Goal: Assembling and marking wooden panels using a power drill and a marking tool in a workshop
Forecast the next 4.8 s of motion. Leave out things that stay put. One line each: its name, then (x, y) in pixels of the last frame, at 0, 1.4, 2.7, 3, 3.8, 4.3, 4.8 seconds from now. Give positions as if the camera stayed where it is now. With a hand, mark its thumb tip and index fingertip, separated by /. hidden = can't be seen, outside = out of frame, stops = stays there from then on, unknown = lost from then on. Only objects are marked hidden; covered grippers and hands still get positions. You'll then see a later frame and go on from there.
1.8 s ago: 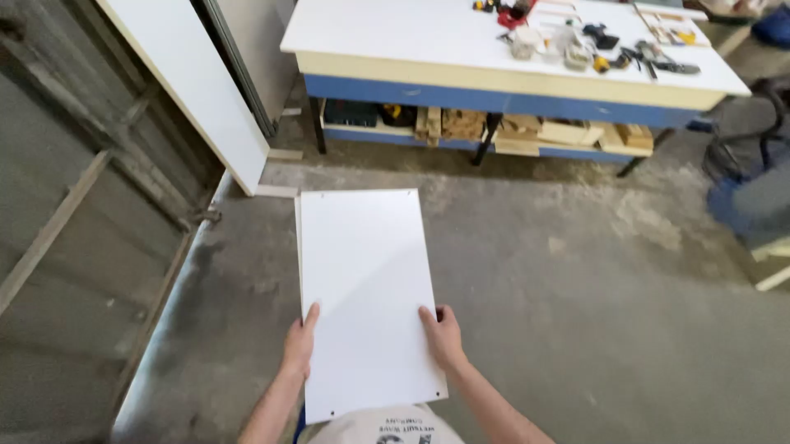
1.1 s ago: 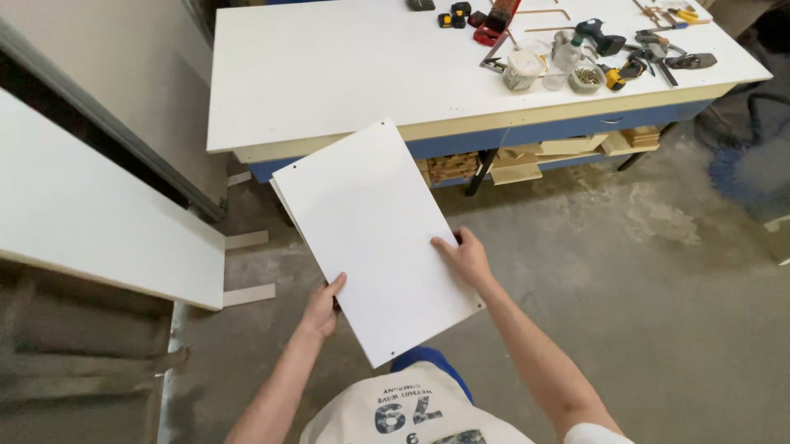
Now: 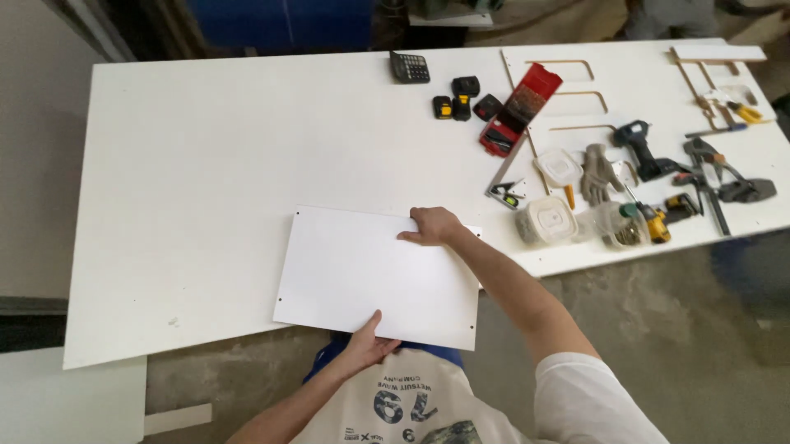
white panel with corner holes: (378, 276) (378, 251) stops
dark blue cordless drill: (643, 149) (643, 149) (724, 98) (540, 183) (486, 183) stops
left hand: (380, 311)/(387, 319) (443, 230)/(430, 221) (444, 225)/(428, 204) (443, 221)/(427, 192) stops
right hand: (398, 236)/(419, 226) (553, 191)/(556, 199) (703, 99)/(701, 80) (526, 185)/(540, 187) (470, 191)/(490, 191) (479, 190)/(490, 192) (478, 189)/(493, 195)

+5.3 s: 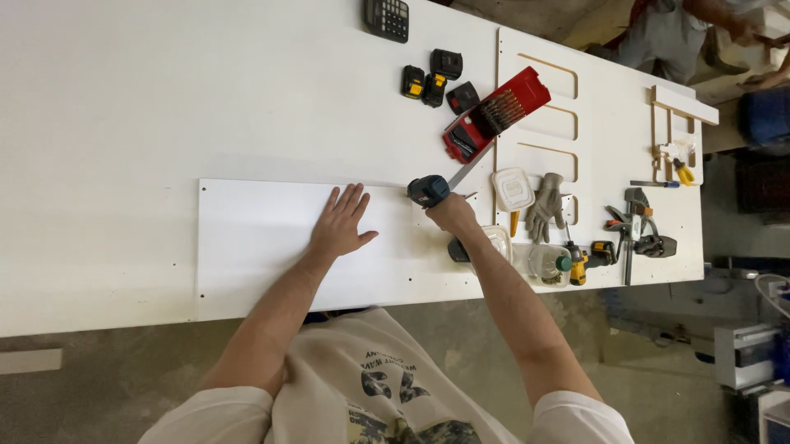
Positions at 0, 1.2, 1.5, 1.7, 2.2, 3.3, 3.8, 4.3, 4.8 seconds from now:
dark blue cordless drill: (438, 206) (437, 299) (438, 297) (453, 288) (439, 206) (337, 195) (221, 193) (215, 189) (222, 190)
left hand: (377, 235)/(368, 195) (379, 232)/(368, 194) (379, 232)/(367, 193) (379, 231)/(367, 193) (376, 231)/(366, 193) (316, 246)/(288, 216) (313, 251)/(286, 219) stops
right hand: (427, 214)/(439, 218) (431, 301)/(438, 304) (429, 299)/(439, 302) (438, 288)/(456, 292) (427, 211)/(439, 221) (330, 200)/(350, 189) (231, 195)/(256, 194) (230, 188)/(250, 184) (233, 196)/(258, 179)

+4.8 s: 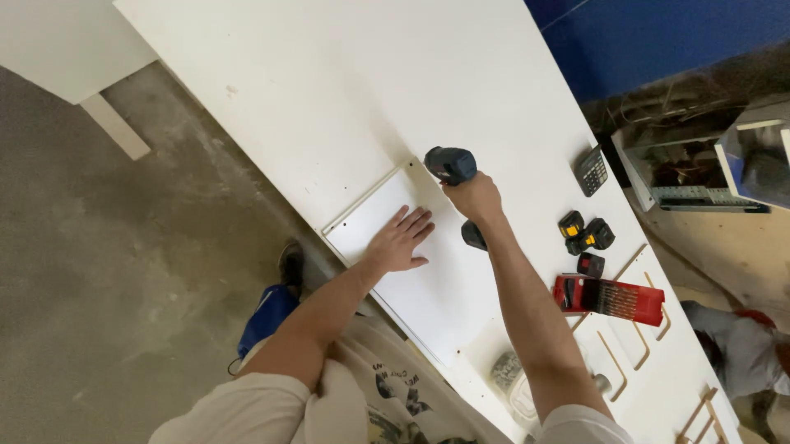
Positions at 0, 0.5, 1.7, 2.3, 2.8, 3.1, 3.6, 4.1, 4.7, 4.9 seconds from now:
white panel with corner holes: (423, 263) (423, 263) (423, 263) (423, 263) (423, 263) (423, 263) (423, 263) (423, 263) (429, 270) (436, 276)
dark blue cordless drill: (457, 180) (374, 234) (491, 354) (477, 395) (490, 393) (604, 379) (565, 350) (572, 360) stops
left hand: (428, 263)/(433, 226) (422, 256)/(432, 226) (364, 224)/(351, 183) (439, 290)/(448, 257) (436, 289)/(443, 256) (409, 275)/(417, 247) (323, 279)/(319, 254) (351, 337)/(328, 341) (371, 219)/(351, 201) (378, 223)/(356, 209)
right hand: (443, 186)/(460, 190) (363, 248)/(390, 236) (476, 346)/(484, 352) (468, 389)/(469, 399) (481, 386)/(482, 394) (585, 385)/(605, 375) (556, 354)/(568, 345) (566, 359)/(571, 351) (479, 329)/(476, 330) (493, 330)/(484, 336)

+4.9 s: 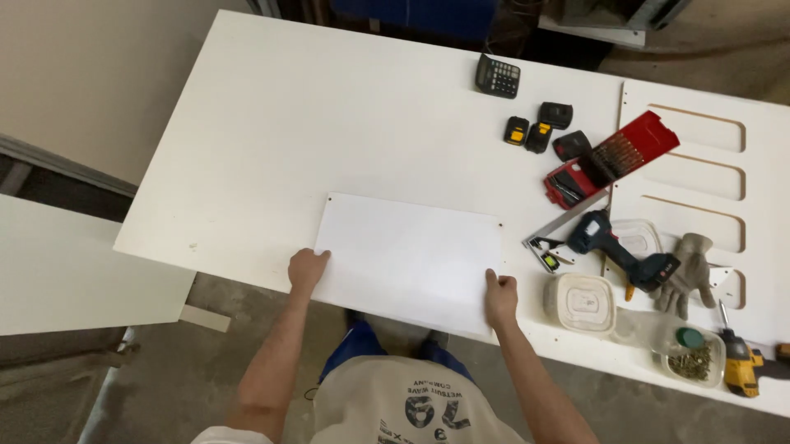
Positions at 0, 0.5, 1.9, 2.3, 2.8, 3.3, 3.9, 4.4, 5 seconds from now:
white panel with corner holes: (410, 261) (322, 153) (314, 131) stops
dark blue cordless drill: (617, 250) (617, 250) (620, 243) (629, 235) (527, 247) (522, 245) (521, 244) (512, 336) (503, 339)
left hand: (331, 255)/(315, 257) (248, 153)/(236, 154) (405, 251)/(405, 233) (420, 256)/(413, 230) stops
right hand: (489, 271)/(496, 282) (390, 155)/(409, 164) (614, 253)/(626, 236) (620, 246)/(628, 230) (511, 251)/(523, 258) (506, 249)/(518, 259) (507, 250)/(518, 256) (496, 336)/(502, 352) (490, 341)/(494, 355)

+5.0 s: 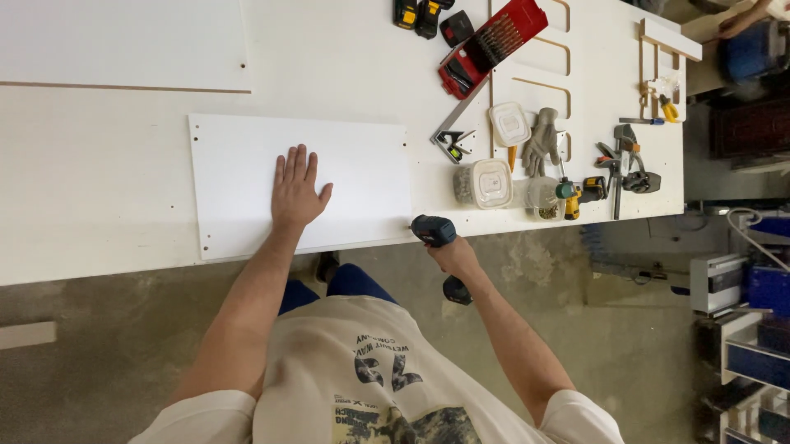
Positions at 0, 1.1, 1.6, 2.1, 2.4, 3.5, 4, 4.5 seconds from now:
dark blue cordless drill: (441, 244) (242, 116) (242, 117) (267, 194) (261, 206) (363, 198) (510, 125) (483, 121)
left hand: (332, 185)/(314, 155) (298, 186)/(274, 160) (298, 187)/(276, 161) (297, 195)/(273, 174) (293, 205)/(269, 193) (273, 222)/(228, 194) unknown
right hand: (431, 250)/(436, 260) (223, 143)/(241, 137) (213, 145)/(242, 136) (235, 237)/(260, 208) (237, 249)/(258, 221) (340, 229)/(348, 212) (517, 136)/(514, 108) (496, 124)/(490, 110)

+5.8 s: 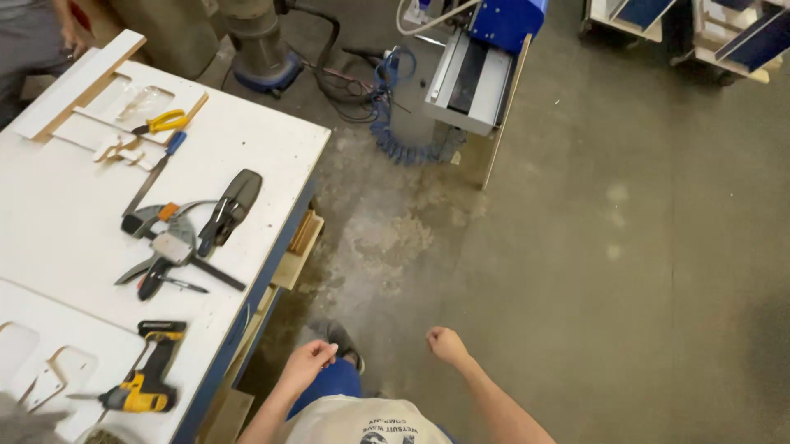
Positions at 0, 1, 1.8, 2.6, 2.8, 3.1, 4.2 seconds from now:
air blow gun with blue coiled hose: (388, 76) (392, 27) (373, 113) outside outside outside hidden
left hand: (336, 345)/(332, 361) (351, 178)/(357, 184) (404, 221)/(415, 225) outside/(347, 441) outside outside outside
right hand: (429, 335)/(427, 344) (401, 82)/(397, 72) (371, 168)/(374, 165) outside outside outside outside

